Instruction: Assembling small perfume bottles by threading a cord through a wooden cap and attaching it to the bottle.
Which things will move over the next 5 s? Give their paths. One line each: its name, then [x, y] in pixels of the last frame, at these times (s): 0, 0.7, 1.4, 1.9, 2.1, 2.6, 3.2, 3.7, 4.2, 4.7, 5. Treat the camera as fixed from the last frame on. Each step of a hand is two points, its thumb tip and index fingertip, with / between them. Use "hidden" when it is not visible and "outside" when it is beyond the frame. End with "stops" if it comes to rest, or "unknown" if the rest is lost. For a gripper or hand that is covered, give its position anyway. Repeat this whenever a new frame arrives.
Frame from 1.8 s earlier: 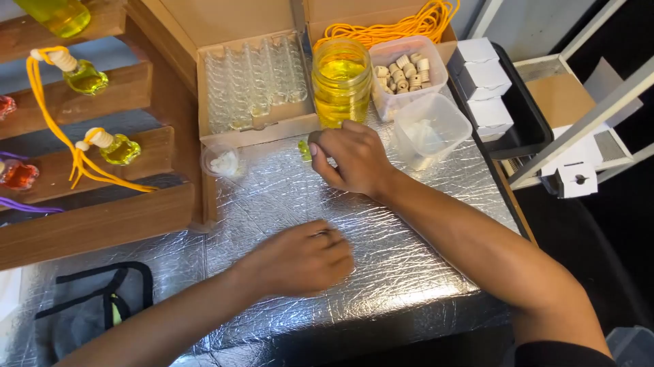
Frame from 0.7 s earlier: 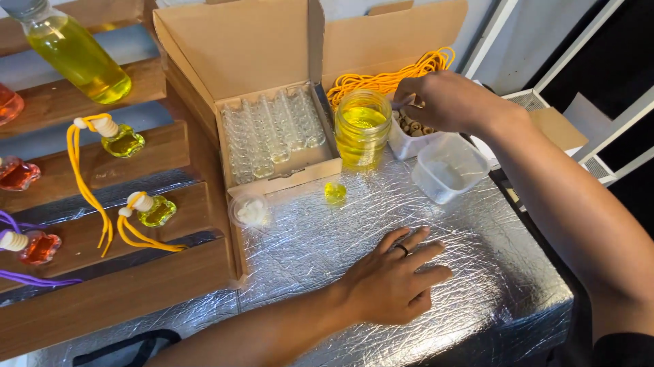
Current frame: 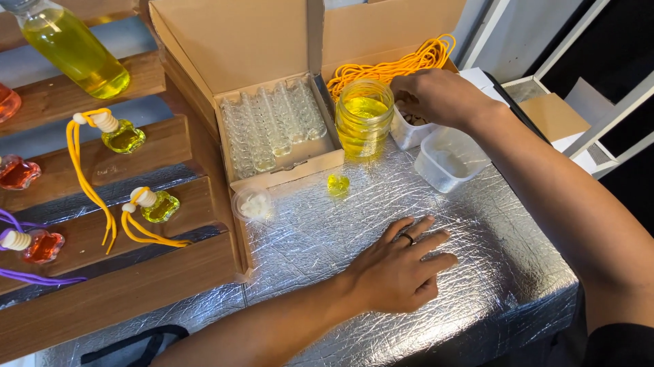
ribbed wooden cap: hidden [431, 101] [407, 194] [394, 196] [394, 196] [390, 195] [389, 197] [394, 209] [389, 203] stops
short orange cord: hidden hidden hidden hidden hidden hidden hidden hidden hidden [396, 12] [416, 94]
left hand: [434, 278]/[452, 264] [435, 277]/[453, 263] [386, 204]/[397, 200] [381, 194]/[399, 204] [382, 198]/[398, 197] [377, 193]/[386, 195] [390, 200]/[396, 192] [396, 216]/[402, 210] [394, 211]/[398, 202] [395, 212]/[398, 204] [392, 207]/[396, 202]
right hand: [401, 105]/[404, 103] [444, 103]/[423, 96] [420, 196]/[407, 184] [396, 207]/[394, 187] [398, 204]/[394, 187] [395, 200]/[389, 184] [420, 187]/[417, 184] [428, 61]/[424, 58] [373, 80]/[364, 84] [394, 14]/[398, 19] [427, 100]/[423, 100]

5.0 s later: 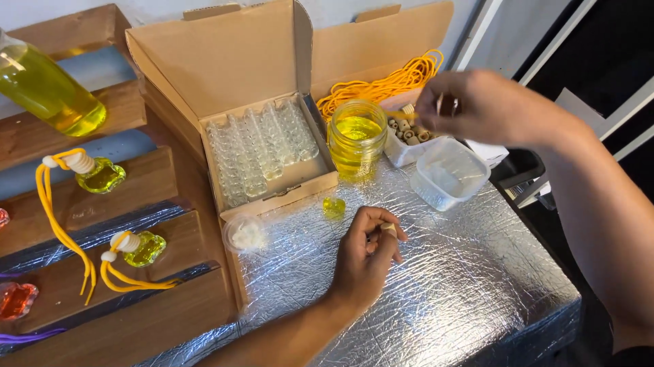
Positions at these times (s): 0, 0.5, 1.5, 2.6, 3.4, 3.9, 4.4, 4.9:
ribbed wooden cap: [388, 228] [382, 222] hidden [349, 232] [351, 236] [355, 234] [361, 240] [358, 235]
short orange cord: [411, 116] [398, 188] [410, 173] [407, 194] [400, 188] [406, 190] [410, 197] [410, 196]
left hand: [393, 234]/[397, 228] [384, 225]/[400, 208] [405, 222]/[410, 228] [346, 236]/[356, 219] [347, 241]/[356, 225] [351, 243]/[357, 222] [360, 252]/[358, 231] [354, 245]/[350, 231]
right hand: [423, 122]/[419, 122] [411, 252]/[429, 250] [398, 214]/[399, 212] [373, 238]/[374, 238] [371, 238]/[372, 239] [368, 236]/[372, 233] [370, 238]/[366, 239] [369, 237]/[366, 237]

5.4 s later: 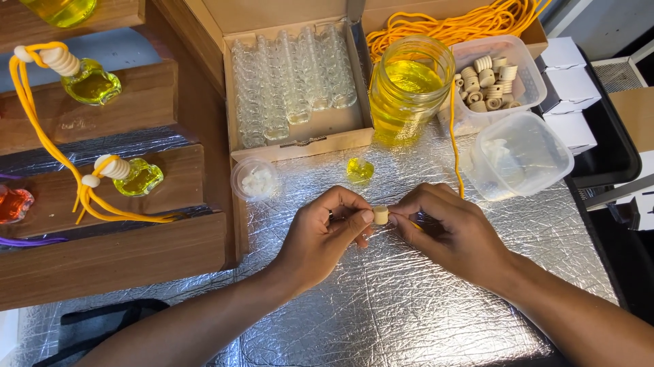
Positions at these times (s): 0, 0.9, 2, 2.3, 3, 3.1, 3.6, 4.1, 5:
ribbed wooden cap: [380, 215] [383, 223] [387, 213] [390, 210] [397, 203] [398, 203] [403, 197] [405, 195] [383, 230]
short orange cord: [459, 183] [460, 186] [460, 174] [458, 172] [431, 223] [433, 224] [437, 215] [438, 206] [418, 233]
left hand: [368, 218]/[371, 214] [363, 227]/[367, 227] [368, 217]/[373, 204] [366, 217]/[376, 208] [365, 232]/[383, 203] [366, 233]/[384, 200] [366, 242]/[388, 196] [366, 254]/[389, 196] [366, 226]/[400, 218]
right hand: [393, 221]/[394, 221] [386, 234]/[387, 219] [390, 223]/[393, 209] [393, 220]/[393, 203] [402, 212]/[401, 198] [402, 213]/[402, 197] [408, 208]/[409, 192] [408, 207]/[410, 187] [388, 236]/[389, 219]

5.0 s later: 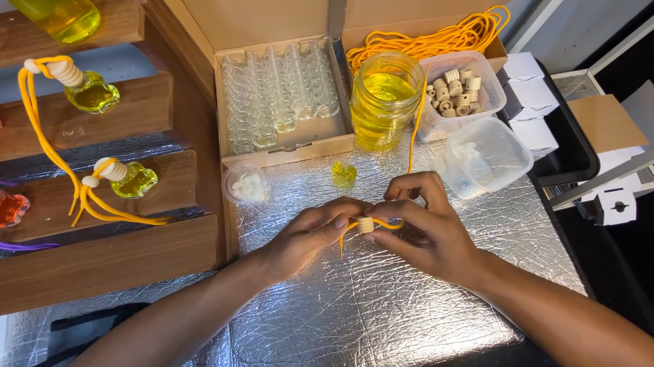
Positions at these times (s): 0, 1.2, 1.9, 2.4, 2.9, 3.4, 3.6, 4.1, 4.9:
ribbed wooden cap: [365, 224] [404, 179] [383, 199] [374, 212] [374, 209] [378, 205] [378, 204] [381, 201] [383, 199]
short orange cord: [396, 225] [382, 223] [385, 256] [385, 259] [383, 258] [386, 252] [387, 250] [390, 244] [390, 232]
left hand: [348, 220]/[380, 214] [318, 244]/[345, 301] [324, 195]/[332, 205] [354, 230]/[363, 213] [350, 230]/[363, 207] [347, 238]/[364, 203] [347, 239]/[365, 202] [346, 240]/[368, 197] [343, 245]/[371, 196]
right hand: [370, 230]/[369, 213] [401, 187]/[407, 178] [383, 210]/[387, 193] [374, 221]/[377, 202] [377, 216]/[378, 199] [381, 215]/[383, 196] [381, 213]/[382, 195] [384, 208]/[385, 190] [385, 205]/[388, 186]

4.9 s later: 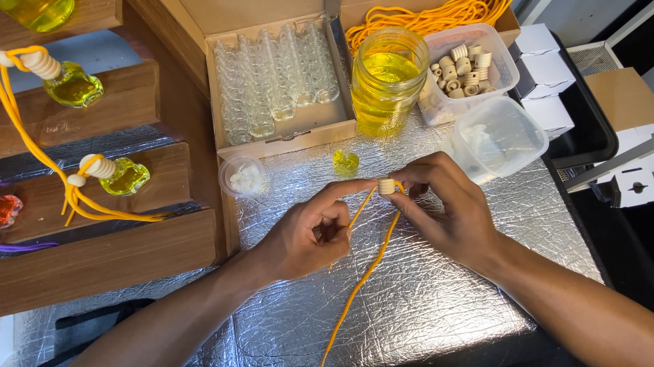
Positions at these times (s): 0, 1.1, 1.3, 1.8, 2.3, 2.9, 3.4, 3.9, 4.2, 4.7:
ribbed wooden cap: [386, 187] [392, 181] [393, 187] [379, 203] [383, 196] [393, 189] [370, 225] [363, 230] [366, 222] [389, 175]
short orange cord: [394, 221] [399, 216] [398, 221] [396, 213] [400, 203] [408, 194] [385, 222] [352, 247] [374, 240] [377, 201]
left hand: [345, 236]/[373, 184] [347, 259]/[379, 183] [350, 238]/[372, 186] [358, 225]/[365, 208] [360, 229]/[372, 199] [362, 247]/[379, 190] [355, 219]/[364, 184] [364, 232]/[372, 185] [362, 231]/[369, 187] [364, 234]/[385, 231]
right hand: [388, 193]/[391, 173] [395, 188]/[401, 169] [396, 194]/[401, 179] [381, 210]/[386, 194] [385, 206]/[390, 187] [395, 198]/[401, 179] [375, 229]/[376, 212] [362, 244]/[357, 226] [371, 230]/[358, 217] [391, 178]/[385, 164]

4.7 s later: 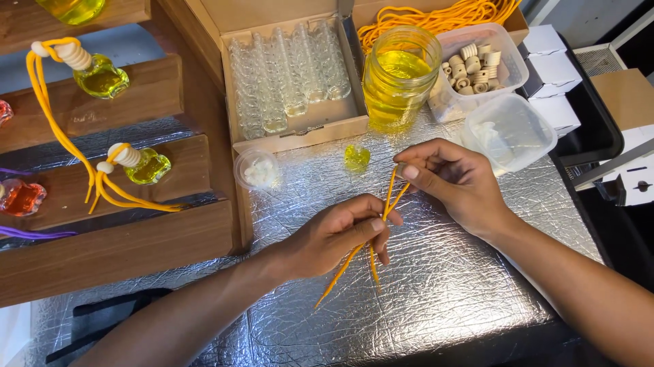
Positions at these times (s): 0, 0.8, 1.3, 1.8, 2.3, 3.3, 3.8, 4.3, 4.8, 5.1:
ribbed wooden cap: [403, 169] [407, 166] [415, 155] [416, 154] [416, 154] [384, 192] [383, 192] [386, 191] [392, 186] [386, 204]
short orange cord: [391, 194] [390, 198] [404, 210] [403, 210] [403, 211] [377, 215] [369, 218] [366, 212] [372, 206] [368, 210]
left hand: [380, 225]/[399, 223] [376, 221]/[391, 255] [406, 291]/[378, 305] [394, 288]/[388, 316] [396, 290]/[388, 316] [368, 207]/[367, 193] [369, 208]/[377, 190] [368, 209]/[378, 188] [371, 213]/[382, 188] [359, 197]/[382, 174]
right hand: [405, 172]/[399, 158] [410, 164]/[407, 149] [421, 153]/[421, 140] [425, 155]/[419, 145] [425, 155]/[419, 144] [391, 192]/[384, 178] [389, 193]/[384, 182] [391, 190]/[386, 179] [395, 182]/[392, 179] [389, 202]/[387, 197]

